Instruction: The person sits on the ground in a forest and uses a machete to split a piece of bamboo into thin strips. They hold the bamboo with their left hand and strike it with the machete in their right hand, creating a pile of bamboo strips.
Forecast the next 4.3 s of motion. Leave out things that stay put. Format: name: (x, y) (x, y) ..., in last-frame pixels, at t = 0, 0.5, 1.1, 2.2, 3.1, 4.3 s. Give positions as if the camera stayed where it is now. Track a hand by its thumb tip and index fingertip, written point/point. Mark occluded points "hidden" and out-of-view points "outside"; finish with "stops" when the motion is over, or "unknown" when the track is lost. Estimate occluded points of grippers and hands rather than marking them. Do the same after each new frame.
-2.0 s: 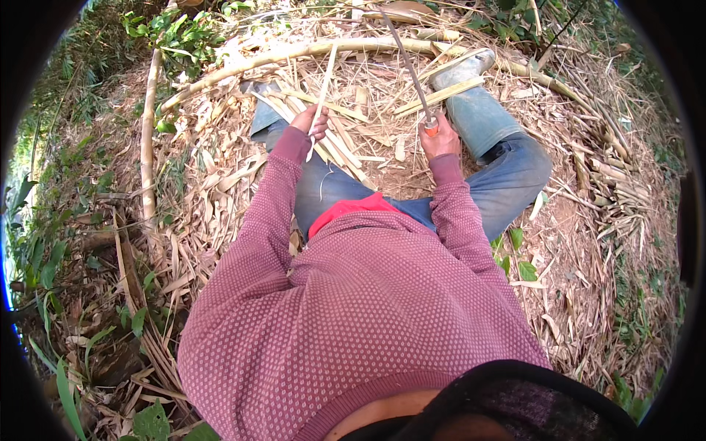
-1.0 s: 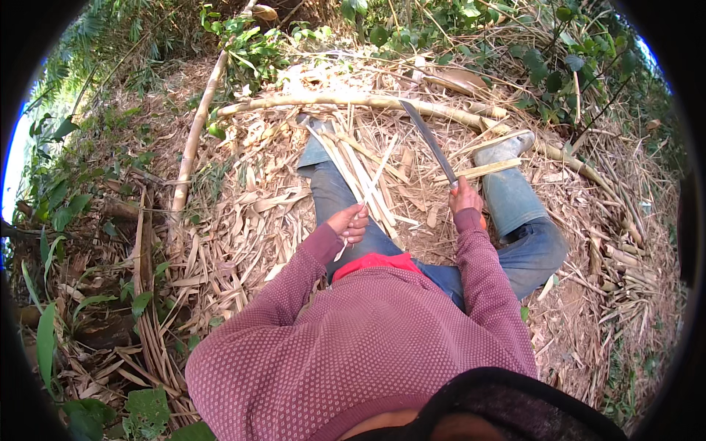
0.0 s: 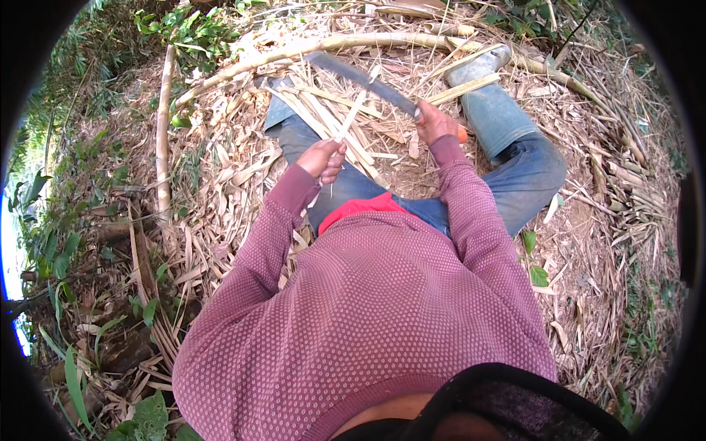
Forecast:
machete with orange handle: (386, 93) (361, 114) (423, 83) (415, 72) stops
thin pale bamboo strip: (347, 123) (356, 103) (347, 128) (341, 122) (346, 133) (323, 104)
left hand: (341, 140)/(341, 151) (348, 122)/(348, 136) (330, 161)/(331, 175) (328, 146)/(331, 157) (326, 166)/(330, 176) (314, 136)/(317, 137)
right hand: (417, 118)/(422, 114) (399, 134)/(401, 125) (442, 115)/(445, 108) (430, 113)/(435, 106) (438, 111)/(444, 105) (425, 113)/(431, 107)

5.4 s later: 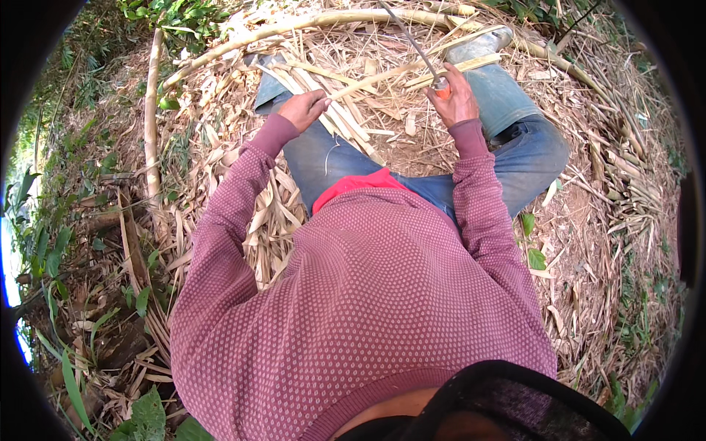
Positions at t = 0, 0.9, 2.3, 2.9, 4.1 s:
machete with orange handle: (424, 57) (390, 65) (421, 60) (358, 99) (360, 91)
thin pale bamboo strip: (359, 85) (347, 103) (335, 100) (344, 81) (348, 80)
left hand: (329, 102)/(321, 106) (336, 124)/(341, 133) (317, 137)/(317, 136) (329, 109)/(329, 99) (333, 117)/(347, 118)
right hand: (427, 85)/(443, 71) (423, 101)/(426, 95) (439, 100)/(442, 94) (402, 123)/(402, 113) (407, 115)/(407, 106)

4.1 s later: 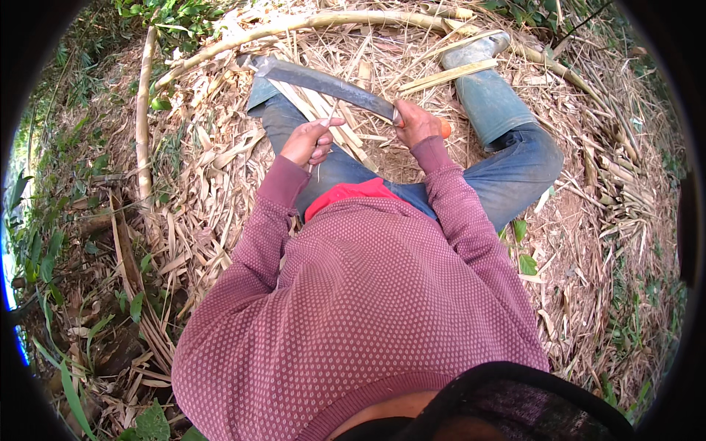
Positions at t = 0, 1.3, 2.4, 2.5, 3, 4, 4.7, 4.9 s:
machete with orange handle: (354, 96) (393, 72) (337, 121) (357, 101) (417, 69) (423, 68) (439, 69) (391, 73)
thin pale bamboo strip: (343, 86) (339, 121) (329, 101) (318, 113) (350, 102) (426, 75) (325, 114) (329, 112)
left hand: (327, 124)/(341, 124) (320, 158)/(335, 165) (316, 131)/(326, 141) (310, 141)/(318, 152) (320, 136)/(329, 143) (380, 111)/(380, 126) (306, 168)/(312, 179) (315, 152)/(322, 161)
right hand: (401, 121)/(402, 112) (419, 106)/(422, 97) (391, 130)/(388, 122) (402, 120)/(401, 113) (405, 113)/(418, 108) (436, 127)/(448, 116) (444, 109)/(451, 106) (421, 114)/(427, 108)

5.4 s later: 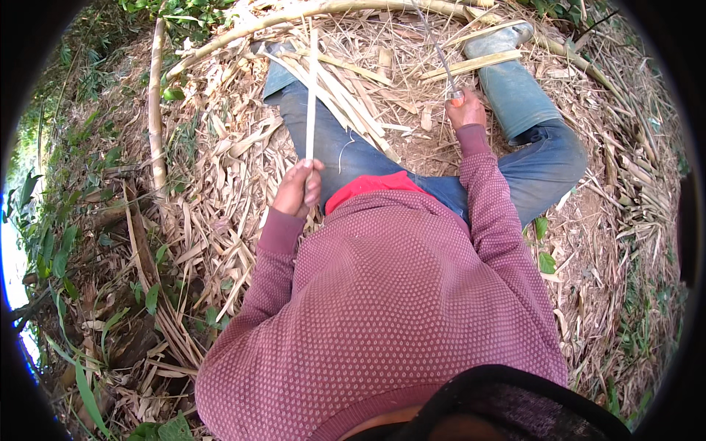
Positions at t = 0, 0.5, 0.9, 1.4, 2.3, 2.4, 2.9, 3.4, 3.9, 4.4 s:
machete with orange handle: (445, 64) (489, 64) (479, 65) (481, 67) (483, 59) (483, 59) (482, 59) (484, 61) (489, 42) (521, 70)
thin pale bamboo strip: (311, 108) (330, 92) stops
thin yellowish bamboo strip: (350, 67) (350, 67) (345, 67) (349, 66) (440, 110) (442, 110) (440, 110) (444, 110) (452, 111) (459, 110)
left hand: (311, 162)/(321, 169) (339, 117)/(324, 96) (368, 79)/(368, 75) (358, 42)/(356, 40) (446, 88)/(446, 81) (449, 90)/(449, 84) (440, 89)/(441, 83) (439, 87)/(437, 81) (352, 63)/(349, 61) (394, 45)/(382, 26)
right hand: (447, 101)/(454, 95) (465, 90)/(475, 90) (459, 92)/(467, 92) (458, 88)/(467, 88) (453, 85)/(462, 75) (454, 86)/(465, 77) (453, 87)/(462, 82) (454, 88)/(464, 84) (465, 89)/(474, 85) (485, 86)/(496, 87)

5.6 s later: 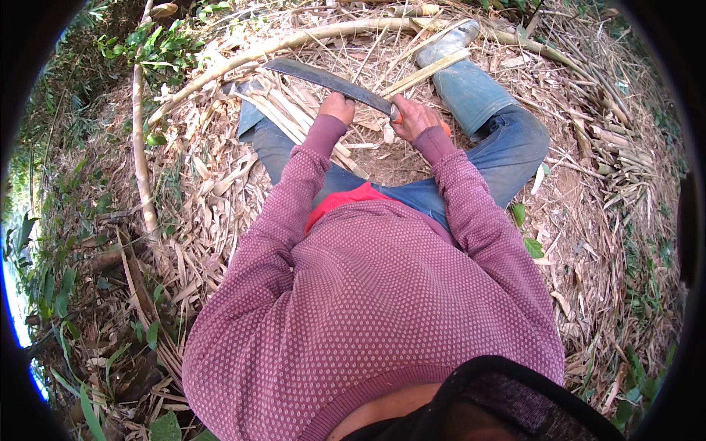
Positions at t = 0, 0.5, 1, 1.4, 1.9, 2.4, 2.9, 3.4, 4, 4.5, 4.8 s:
machete with orange handle: (356, 93) (380, 79) (367, 87) (365, 82) (345, 108) (395, 56) (343, 95) (351, 82) (360, 71) (355, 84) (340, 101)
thin yellowish bamboo strip: (359, 73) (359, 92) (336, 109) (340, 89) (346, 89) (344, 108) (347, 107) (345, 109) (349, 107) (338, 94) (343, 89)
left hand: (351, 99)/(345, 98) (345, 121)/(345, 113) (324, 139)/(325, 129) (330, 118)/(336, 122) (342, 116)/(334, 131) (332, 138)/(339, 140) (340, 128)/(346, 131) (334, 143)/(340, 148) (335, 144)/(341, 149) (331, 124)/(341, 128) (334, 121)/(339, 126)
right hand: (395, 118)/(399, 107) (409, 108)/(412, 98) (408, 107)/(412, 97) (403, 111)/(406, 101) (391, 121)/(390, 111) (416, 95)/(423, 86) (391, 115)/(390, 103) (396, 107)/(399, 94) (402, 101)/(405, 90) (394, 112)/(397, 101) (388, 119)/(388, 108)

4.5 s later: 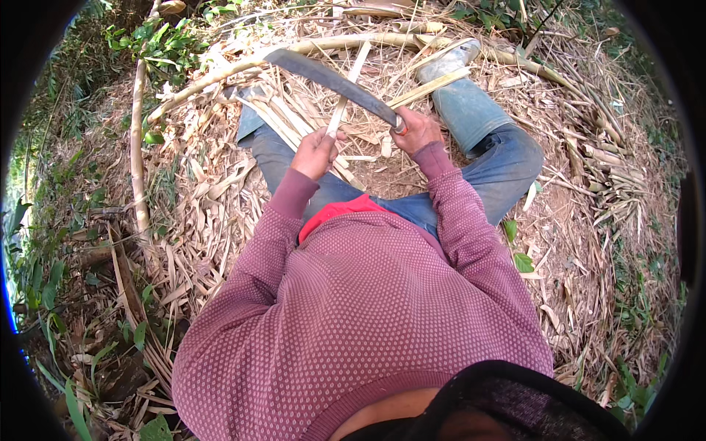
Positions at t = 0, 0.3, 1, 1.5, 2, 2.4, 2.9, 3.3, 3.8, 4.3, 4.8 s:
machete with orange handle: (359, 96) (342, 112) (357, 99) (357, 85) (360, 93) (360, 88) (327, 130) (325, 130) (329, 128) (410, 69) (330, 122)
thin yellowish bamboo strip: (342, 105) (347, 100) (325, 131) (327, 126) (324, 134) (308, 132) (331, 114) (330, 117) (330, 116) (328, 135) (325, 111)
left hand: (333, 134)/(343, 138) (337, 132)/(340, 137) (315, 162)/(318, 170) (315, 151)/(323, 161) (316, 158)/(320, 170) (304, 150)/(310, 155) (324, 137)/(327, 142) (322, 141)/(324, 152) (324, 139)/(327, 148) (315, 170)/(321, 161) (317, 145)/(327, 147)
right hand: (395, 126)/(399, 115) (389, 132)/(389, 122) (397, 120)/(396, 110) (398, 118)/(400, 110) (395, 124)/(397, 114) (396, 125)/(399, 113) (374, 149)/(371, 137) (375, 143)/(374, 133) (381, 138)/(378, 128) (417, 106)/(424, 100) (378, 140)/(375, 128)

